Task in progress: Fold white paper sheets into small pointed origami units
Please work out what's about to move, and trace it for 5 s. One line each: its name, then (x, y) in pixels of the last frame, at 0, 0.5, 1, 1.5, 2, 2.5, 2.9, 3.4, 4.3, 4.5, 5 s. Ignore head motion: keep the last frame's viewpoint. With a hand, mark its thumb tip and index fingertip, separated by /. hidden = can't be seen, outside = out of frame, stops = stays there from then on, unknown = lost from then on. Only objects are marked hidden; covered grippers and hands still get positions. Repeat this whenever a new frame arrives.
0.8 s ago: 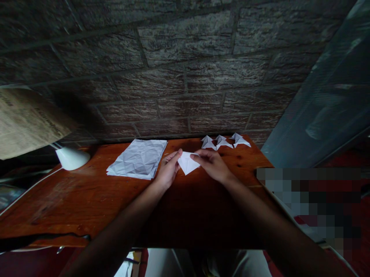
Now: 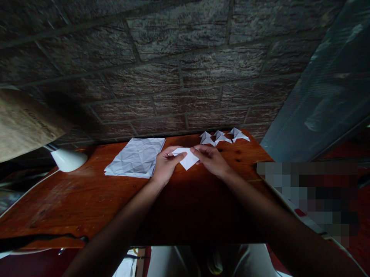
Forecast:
folded white paper piece: (187, 158) (187, 158) (189, 160) (194, 159) (195, 159) (195, 158) (192, 158) (186, 156) (185, 160) stops
left hand: (187, 153)/(184, 149) (188, 155)/(186, 151) (183, 149)/(185, 153) (188, 154)/(188, 154) (190, 156)/(190, 153) (191, 157)/(189, 156) (189, 154)/(186, 149) (183, 150)/(183, 143) (183, 149)/(180, 146) (184, 150)/(182, 149) (183, 148)/(181, 151)
right hand: (190, 149)/(189, 154) (189, 151)/(187, 154) (189, 151)/(187, 153) (191, 148)/(190, 149) (191, 149)/(190, 149) (190, 153)/(189, 149) (191, 149)/(191, 147) (189, 152)/(189, 147) (186, 155)/(186, 152) stops

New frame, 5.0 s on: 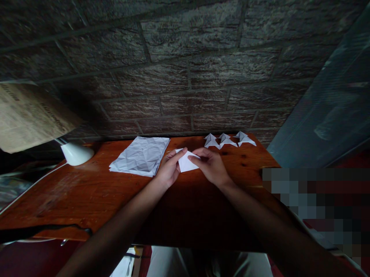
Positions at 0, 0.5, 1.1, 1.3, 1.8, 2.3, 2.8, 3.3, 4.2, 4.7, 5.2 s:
folded white paper piece: (187, 160) (189, 162) (195, 161) (194, 161) (195, 164) (195, 165) (192, 164) (190, 157) (187, 159) stops
left hand: (188, 150)/(186, 153) (188, 150)/(185, 151) (189, 153)/(187, 152) (189, 153)/(189, 155) (190, 156)/(186, 163) (191, 157)/(184, 167) (184, 149)/(183, 164) (188, 151)/(187, 151) (187, 149)/(182, 145) (189, 153)/(186, 150) (192, 153)/(190, 150)
right hand: (189, 157)/(190, 157) (190, 155)/(191, 153) (193, 154)/(193, 150) (193, 154)/(192, 151) (194, 152)/(191, 155) (192, 154)/(190, 156) (193, 151)/(191, 155) (194, 151)/(193, 152) (191, 153)/(191, 159) stops

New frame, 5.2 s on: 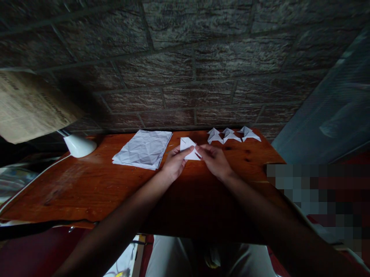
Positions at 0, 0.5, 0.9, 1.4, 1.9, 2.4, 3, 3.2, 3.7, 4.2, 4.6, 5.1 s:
folded white paper piece: (190, 149) (190, 147) (189, 154) (192, 156) (203, 154) (196, 147) (197, 152) stops
left hand: (196, 146)/(194, 143) (192, 142)/(193, 141) (192, 145)/(189, 143) (196, 147)/(191, 144) (197, 149)/(193, 142) (192, 144)/(190, 140) (196, 147)/(195, 142) (196, 145)/(195, 142) (201, 152)/(198, 144) (191, 146)/(192, 142) (191, 151)/(192, 143) (186, 149)/(193, 140)
right hand: (195, 146)/(195, 152) (195, 145)/(194, 150) (194, 149)/(192, 149) (195, 150)/(198, 155) (201, 141)/(202, 139) (200, 151)/(198, 135) (201, 152)/(197, 149) (202, 150)/(197, 149) (201, 146)/(197, 144) (199, 144)/(195, 139) (198, 147)/(194, 145) (197, 146)/(198, 144)

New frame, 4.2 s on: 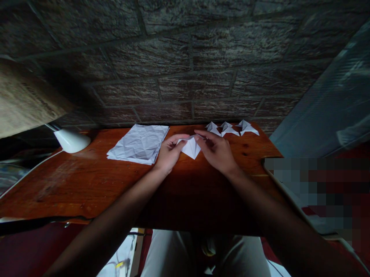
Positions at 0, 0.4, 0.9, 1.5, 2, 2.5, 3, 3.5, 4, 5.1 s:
left hand: (188, 140)/(188, 136) (188, 145)/(189, 137) (183, 144)/(190, 134) (190, 145)/(192, 141) (189, 151)/(191, 149) (190, 153)/(193, 151) (189, 151)/(192, 148) (190, 150)/(192, 149) (190, 150)/(192, 147) (190, 148)/(190, 147)
right hand: (196, 138)/(192, 133) (195, 141)/(191, 139) (194, 140)/(195, 138) (194, 143)/(195, 142) (194, 151)/(191, 150) (192, 152)/(192, 152) (191, 150)/(192, 148) stops

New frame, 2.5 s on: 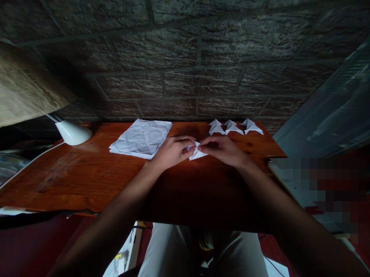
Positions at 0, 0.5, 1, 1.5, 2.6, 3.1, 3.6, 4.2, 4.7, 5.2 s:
right hand: (198, 149)/(197, 149) (197, 146)/(197, 145) (198, 145)/(199, 145) (199, 145)/(198, 141) (197, 146)/(198, 143) (197, 146)/(199, 144) (198, 145)/(199, 138) stops

